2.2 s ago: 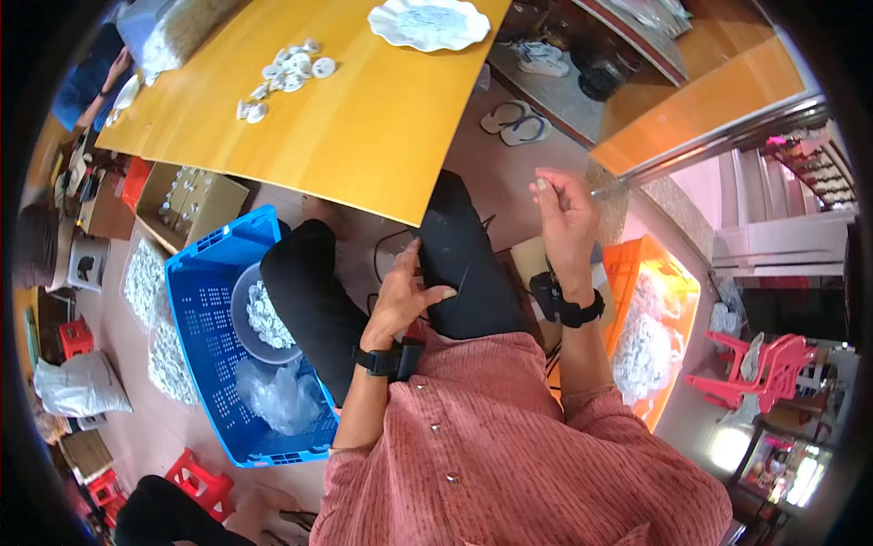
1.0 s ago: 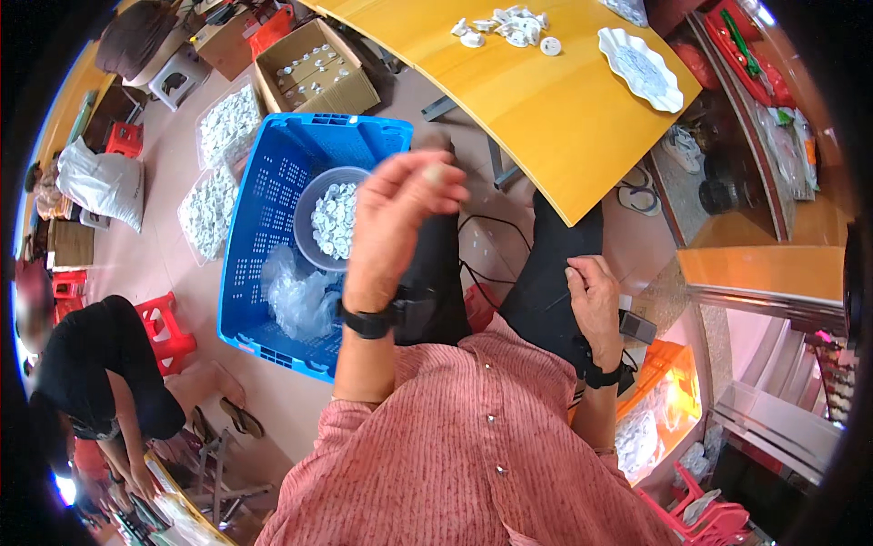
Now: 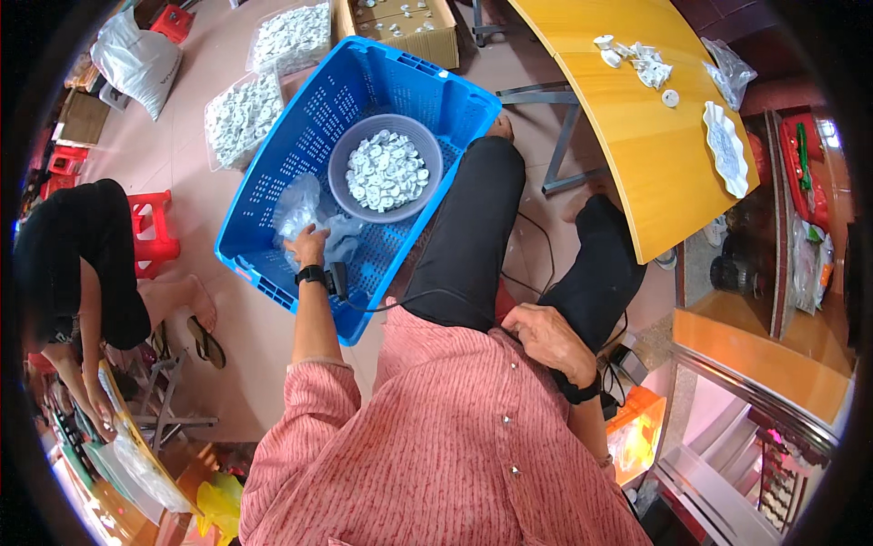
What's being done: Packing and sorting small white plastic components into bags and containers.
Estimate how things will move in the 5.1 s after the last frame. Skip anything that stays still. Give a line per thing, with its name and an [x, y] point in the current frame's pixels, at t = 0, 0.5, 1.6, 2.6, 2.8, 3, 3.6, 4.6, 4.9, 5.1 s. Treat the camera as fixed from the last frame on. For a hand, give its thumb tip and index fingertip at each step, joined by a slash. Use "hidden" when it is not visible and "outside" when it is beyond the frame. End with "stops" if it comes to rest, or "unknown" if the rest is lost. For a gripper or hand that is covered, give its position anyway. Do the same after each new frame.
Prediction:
bundle of translucent plastic bags: [314, 221] [344, 243] [507, 210] [501, 235] [511, 231] [514, 241] [526, 261] [517, 241] [522, 238] [501, 233]
left hand: [327, 230]/[313, 225] [312, 235]/[296, 237] [461, 248]/[422, 143] [562, 314]/[566, 305] [567, 330]/[570, 321] [558, 350]/[570, 340] [567, 406]/[567, 398] [531, 330]/[534, 300] [535, 302]/[538, 179] [525, 290]/[551, 232]
right hand: [521, 325]/[512, 323] [520, 296]/[520, 283] [604, 230]/[594, 224] [567, 269]/[567, 247] [584, 246]/[578, 225] [569, 248]/[566, 233] [550, 251]/[549, 237] [539, 264]/[543, 250] [587, 264]/[592, 263] [633, 265]/[633, 263]

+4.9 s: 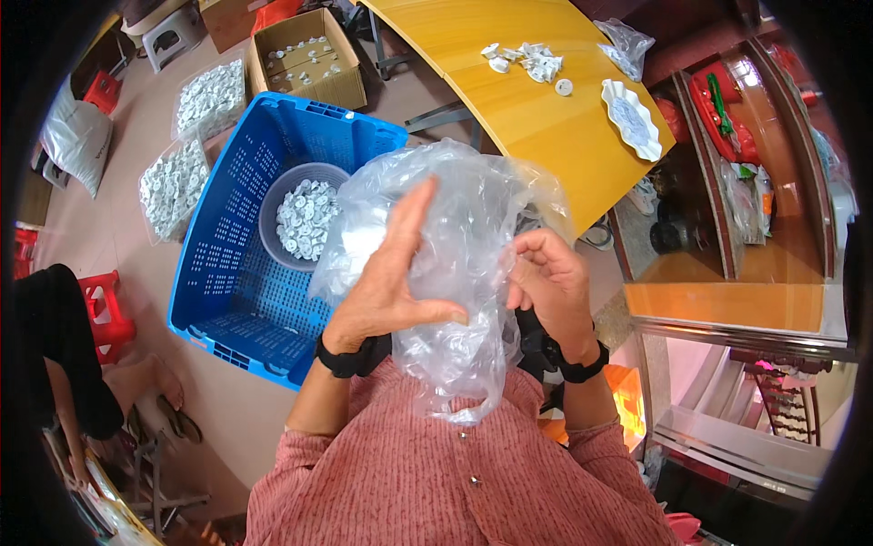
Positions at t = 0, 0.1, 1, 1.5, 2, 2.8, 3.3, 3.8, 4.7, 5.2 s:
bundle of translucent plastic bags: [439, 253] [423, 253] [399, 246] [421, 236] [438, 238] [392, 254] [377, 243] [349, 223] [344, 224] [234, 260]
single clear plastic bag: hidden [513, 272] [574, 267] [592, 281] [531, 263] [444, 279] [443, 263] [429, 256] [609, 238] [595, 227]
left hand: [465, 308]/[440, 194] [458, 301]/[470, 241] [340, 273]/[340, 243] [450, 276]/[462, 237] [434, 263]/[434, 234] [362, 274]/[364, 250] [338, 247]/[336, 230] [292, 248]/[286, 235] [254, 258]/[239, 230] [210, 305]/[199, 307]
right hand: [507, 261]/[513, 259] [550, 249]/[550, 248] [681, 241]/[668, 240] [690, 259]/[683, 251] [548, 271]/[564, 253] [469, 306]/[487, 308] [483, 311]/[501, 303] [493, 320]/[509, 318] [655, 244]/[664, 225] [639, 241]/[641, 228]

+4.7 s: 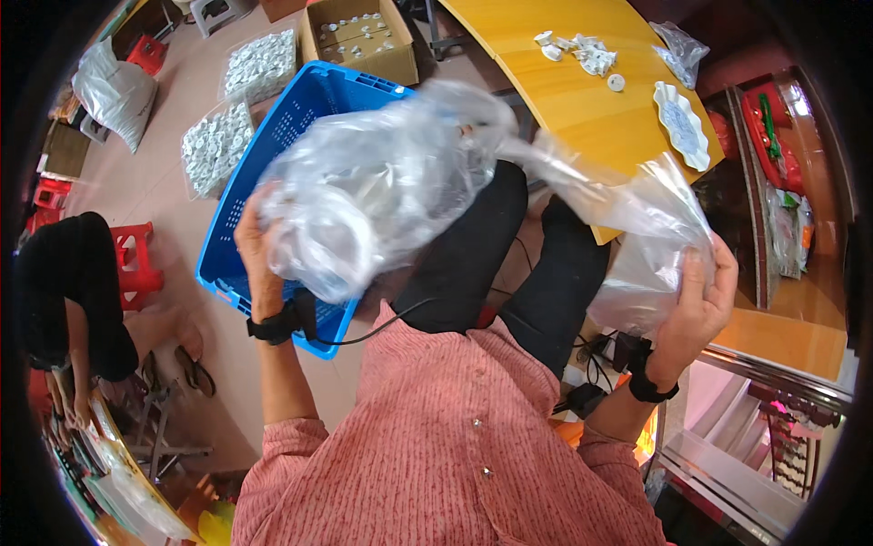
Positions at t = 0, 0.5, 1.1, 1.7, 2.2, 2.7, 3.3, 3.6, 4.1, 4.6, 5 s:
bundle of translucent plastic bags: [382, 191] [267, 221] [282, 224] [275, 217] [268, 232] stops
single clear plastic bag: [648, 239] [635, 226] [610, 227] [568, 234] [569, 242] [568, 242] [627, 234] [666, 241] [676, 232] [578, 186] [522, 153]
round purple colander basket: [339, 176] [339, 176] [339, 176] [339, 176] [339, 176] [334, 137] [439, 62] [590, 248] [541, 319] [508, 302] [508, 302]
batch of small white plastic components: [343, 181] [343, 181] [343, 181] [343, 181] [343, 181] [343, 163] [388, 125] [489, 217] [520, 302] [502, 291] [502, 291]
left hand: [289, 217]/[277, 188] [241, 262]/[229, 263] [270, 255]/[252, 259] [348, 235]/[349, 235] [340, 234]/[341, 244] [334, 212]/[335, 213] [284, 235]/[291, 219] [330, 268]/[343, 246] [414, 291]/[415, 265] [530, 123]/[543, 152] [506, 67]/[520, 87]
right hand: [693, 252]/[704, 234] [678, 248]/[681, 234] [649, 246]/[650, 228] [609, 250]/[612, 236] [600, 251]/[601, 243] [603, 257]/[604, 246] [672, 253]/[660, 245] [711, 265]/[696, 246] [721, 259]/[703, 226] [625, 225]/[625, 187] [560, 193]/[544, 160]

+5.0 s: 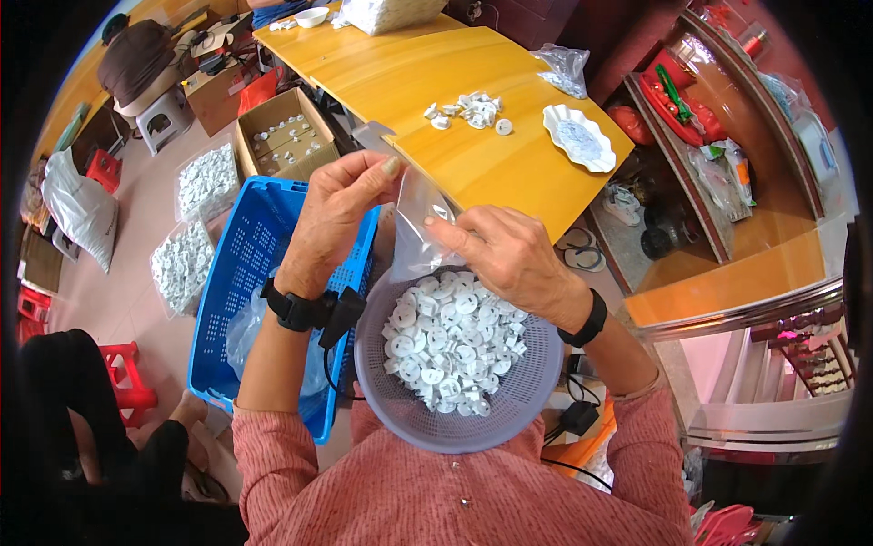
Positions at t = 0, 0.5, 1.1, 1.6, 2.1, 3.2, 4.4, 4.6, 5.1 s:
single clear plastic bag: [423, 225] [391, 217] [384, 218] [368, 164] [402, 206] [395, 221] [443, 226] [447, 233] [447, 234]
left hand: [390, 161]/[409, 171] [355, 158]/[375, 172] [365, 174]/[381, 192] [386, 198]/[375, 137] [397, 226]/[383, 216] [394, 218]/[374, 221] [379, 254]/[376, 252] [367, 259]/[372, 250] [382, 293]/[382, 277]
right hand: [465, 246]/[440, 225] [449, 224]/[430, 198] [444, 222]/[415, 195] [422, 206]/[429, 165] [441, 193]/[440, 180] [433, 191]/[431, 170] [530, 254]/[531, 247] [535, 261]/[538, 256] [541, 269]/[546, 262]

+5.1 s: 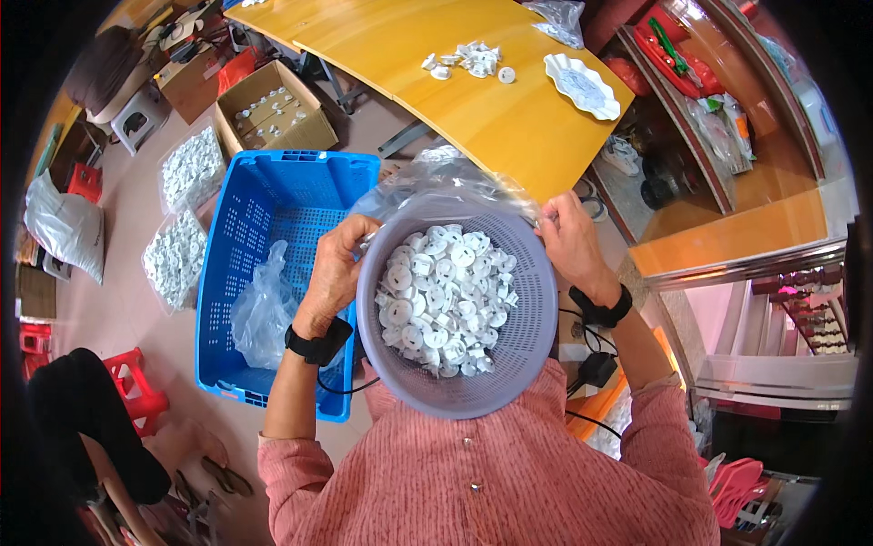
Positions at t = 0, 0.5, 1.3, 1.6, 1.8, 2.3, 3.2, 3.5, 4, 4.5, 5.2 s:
single clear plastic bag: [443, 188] [451, 195] [438, 240] [399, 238] [333, 222] [279, 262] [279, 260] [284, 248] [288, 260] [285, 258] [294, 275]
round purple colander basket: [457, 303] [457, 305] [454, 305] [426, 309] [365, 295] [311, 301] [311, 296] [311, 288] [309, 296] [307, 295] [313, 304]
batch of small white plastic components: [446, 299] [448, 297] [444, 299] [423, 306] [365, 299] [303, 291] [287, 276] [284, 261] [283, 268] [284, 270] [286, 280]
left hand: [380, 256]/[378, 239] [377, 216]/[381, 209] [338, 314]/[339, 285] [309, 333]/[311, 311] [260, 322]/[266, 296] [234, 327]/[242, 319] [245, 318]/[252, 311] [243, 314]/[252, 305] [253, 316]/[258, 314] [251, 319]/[256, 317] [266, 323]/[270, 320]
right hand: [544, 219]/[550, 212] [559, 247]/[563, 244] [558, 253]/[549, 239] [530, 231]/[513, 211] [442, 187]/[426, 172] [341, 207]/[340, 205] [342, 211]/[351, 213] [345, 201]/[351, 203] [328, 209]/[333, 209] [331, 212]/[339, 218] [329, 226]/[338, 229]

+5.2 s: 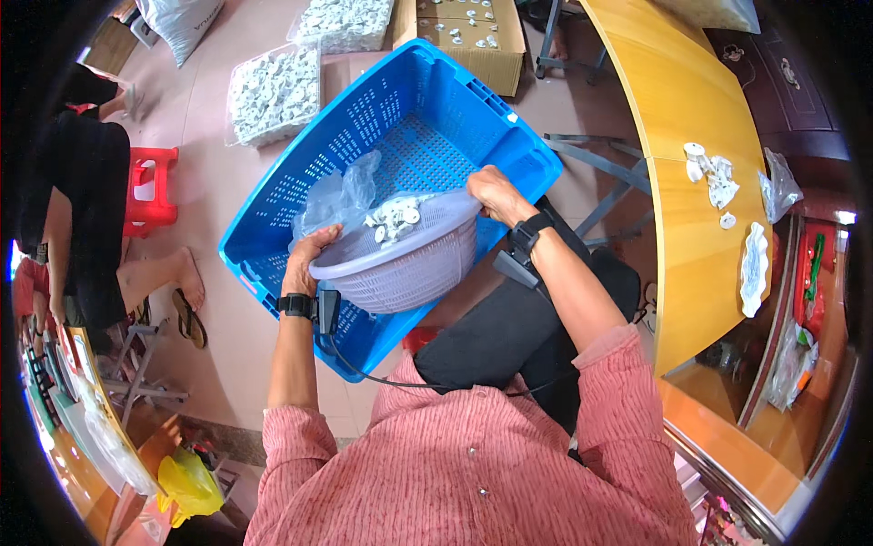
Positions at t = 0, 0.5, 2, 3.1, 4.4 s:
single clear plastic bag: [396, 205] [390, 207] [413, 252] [406, 232] [411, 242]
round purple colander basket: [398, 253] [394, 253] [401, 166] [420, 131] [430, 140]
batch of small white plastic components: [393, 218] [383, 226] [417, 240] stops
left hand: [331, 229]/[337, 226] [333, 235]/[337, 228] [337, 201]/[342, 195] [391, 223]/[378, 222] [387, 243]/[386, 243]
right hand: [468, 186]/[475, 197] [460, 193]/[466, 205] [513, 150]/[505, 150] [480, 160]/[472, 169] [479, 166]/[477, 178]

